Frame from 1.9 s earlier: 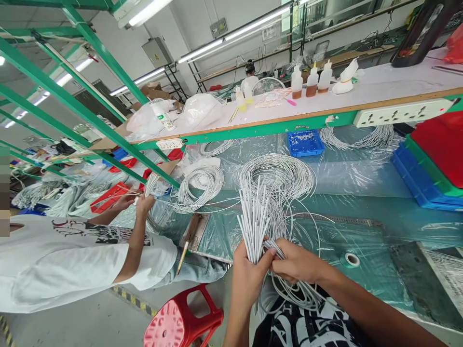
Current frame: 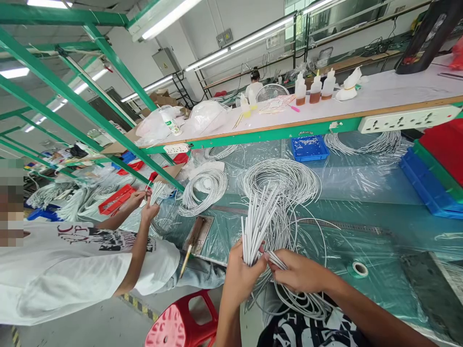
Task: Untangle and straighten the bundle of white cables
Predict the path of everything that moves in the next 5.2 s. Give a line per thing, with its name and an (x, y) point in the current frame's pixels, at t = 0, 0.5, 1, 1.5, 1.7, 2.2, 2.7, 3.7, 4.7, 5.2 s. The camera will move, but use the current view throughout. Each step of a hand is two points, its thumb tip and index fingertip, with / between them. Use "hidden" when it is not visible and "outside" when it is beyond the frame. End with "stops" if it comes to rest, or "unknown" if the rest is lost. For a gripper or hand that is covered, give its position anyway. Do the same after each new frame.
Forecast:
bundle of white cables: (256, 236) (261, 242) (253, 244) (263, 245) (265, 248) (267, 252) (271, 251) (264, 246) (260, 248) (261, 244)
left hand: (266, 253)/(264, 254) (271, 251)/(270, 247) (267, 250)/(265, 248) (276, 257)/(275, 266) (276, 257)/(275, 262) (283, 261)/(280, 266) (284, 261)/(283, 262) (274, 257)/(276, 261) (270, 255)/(270, 253) (277, 253)/(274, 253)
right hand: (277, 276)/(283, 274) (270, 268)/(274, 268) (277, 232)/(282, 240) (272, 231)/(277, 240) (282, 218)/(285, 227) (278, 221)/(275, 233) (283, 210)/(286, 229) (286, 208)/(288, 214) (269, 226)/(274, 233) (267, 225)/(266, 230)

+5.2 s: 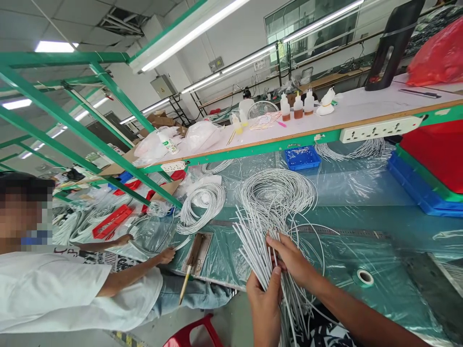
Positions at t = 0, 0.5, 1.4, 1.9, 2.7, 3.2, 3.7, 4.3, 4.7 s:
bundle of white cables: (260, 258) (257, 261) (266, 262) (266, 259) (248, 268) (251, 274) (259, 261) (263, 260) (267, 261)
left hand: (277, 267)/(275, 266) (268, 265)/(271, 267) (278, 268)/(280, 269) (277, 264)/(277, 259) (252, 257)/(252, 253) (248, 254)/(246, 252) (274, 266)/(271, 263) (281, 269)/(276, 268) (289, 272)/(283, 272)
right hand: (265, 237)/(265, 243) (271, 226)/(275, 241) (272, 222)/(279, 235) (273, 225)/(280, 247) (266, 275)/(272, 275) (273, 291)/(278, 289) (273, 233)/(279, 239) (274, 224)/(268, 240) (270, 231)/(280, 246)

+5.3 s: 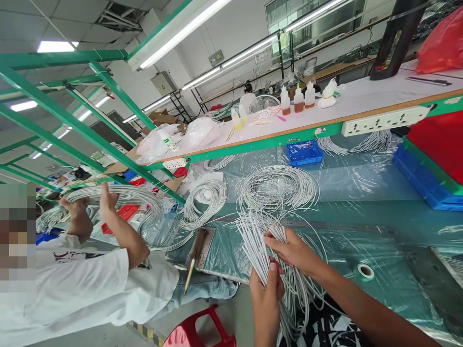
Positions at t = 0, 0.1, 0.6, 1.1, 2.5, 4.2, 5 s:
bundle of white cables: (260, 255) (260, 255) (253, 263) (268, 292) (234, 248) (245, 229) (242, 217)
left hand: (274, 261)/(277, 267) (275, 261)/(278, 268) (262, 259)/(266, 265) (244, 255)/(243, 267) (247, 250)/(250, 252) unknown
right hand: (263, 238)/(265, 245) (264, 238)/(266, 243) (288, 214)/(292, 220) (312, 202)/(316, 212) (251, 220)/(257, 231) (251, 214)/(255, 220) (246, 209)/(248, 218)

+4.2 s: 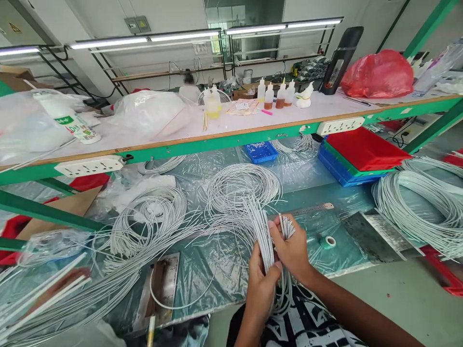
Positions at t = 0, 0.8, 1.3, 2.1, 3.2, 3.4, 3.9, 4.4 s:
bundle of white cables: (265, 246) (252, 230) (248, 232) (249, 232) (264, 232) (241, 234) stops
right hand: (269, 223)/(274, 229) (259, 219)/(260, 230) (262, 203)/(269, 218) (261, 198)/(267, 213) (263, 191)/(271, 206) (273, 190)/(278, 208) (249, 224)/(251, 228) (249, 233)/(251, 235)

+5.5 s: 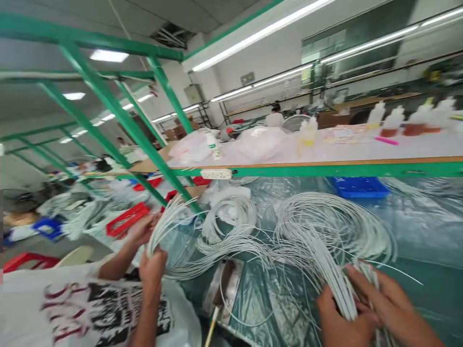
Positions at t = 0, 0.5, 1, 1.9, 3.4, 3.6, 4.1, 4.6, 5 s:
bundle of white cables: (339, 287) (337, 293) (335, 300) (421, 329) (415, 315) (414, 316) (422, 317) (420, 321) (404, 316)

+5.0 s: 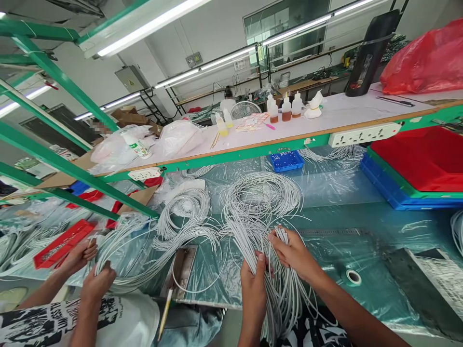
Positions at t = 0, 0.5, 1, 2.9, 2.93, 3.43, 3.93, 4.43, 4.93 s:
bundle of white cables: (251, 254) (261, 254) (258, 255) (255, 267) (256, 267) (259, 265) (235, 266) (235, 258) (258, 257)
left hand: (262, 252)/(265, 260) (277, 256)/(276, 259) (273, 256)/(275, 260) (268, 271)/(270, 276) (269, 271)/(270, 276) (271, 267)/(274, 273) (240, 254)/(243, 269) (248, 254)/(249, 257) (276, 256)/(275, 263)
right hand: (268, 233)/(271, 239) (270, 230)/(271, 239) (275, 229)/(279, 245) (257, 250)/(260, 252) (257, 250)/(260, 252) (261, 249)/(265, 252) unknown

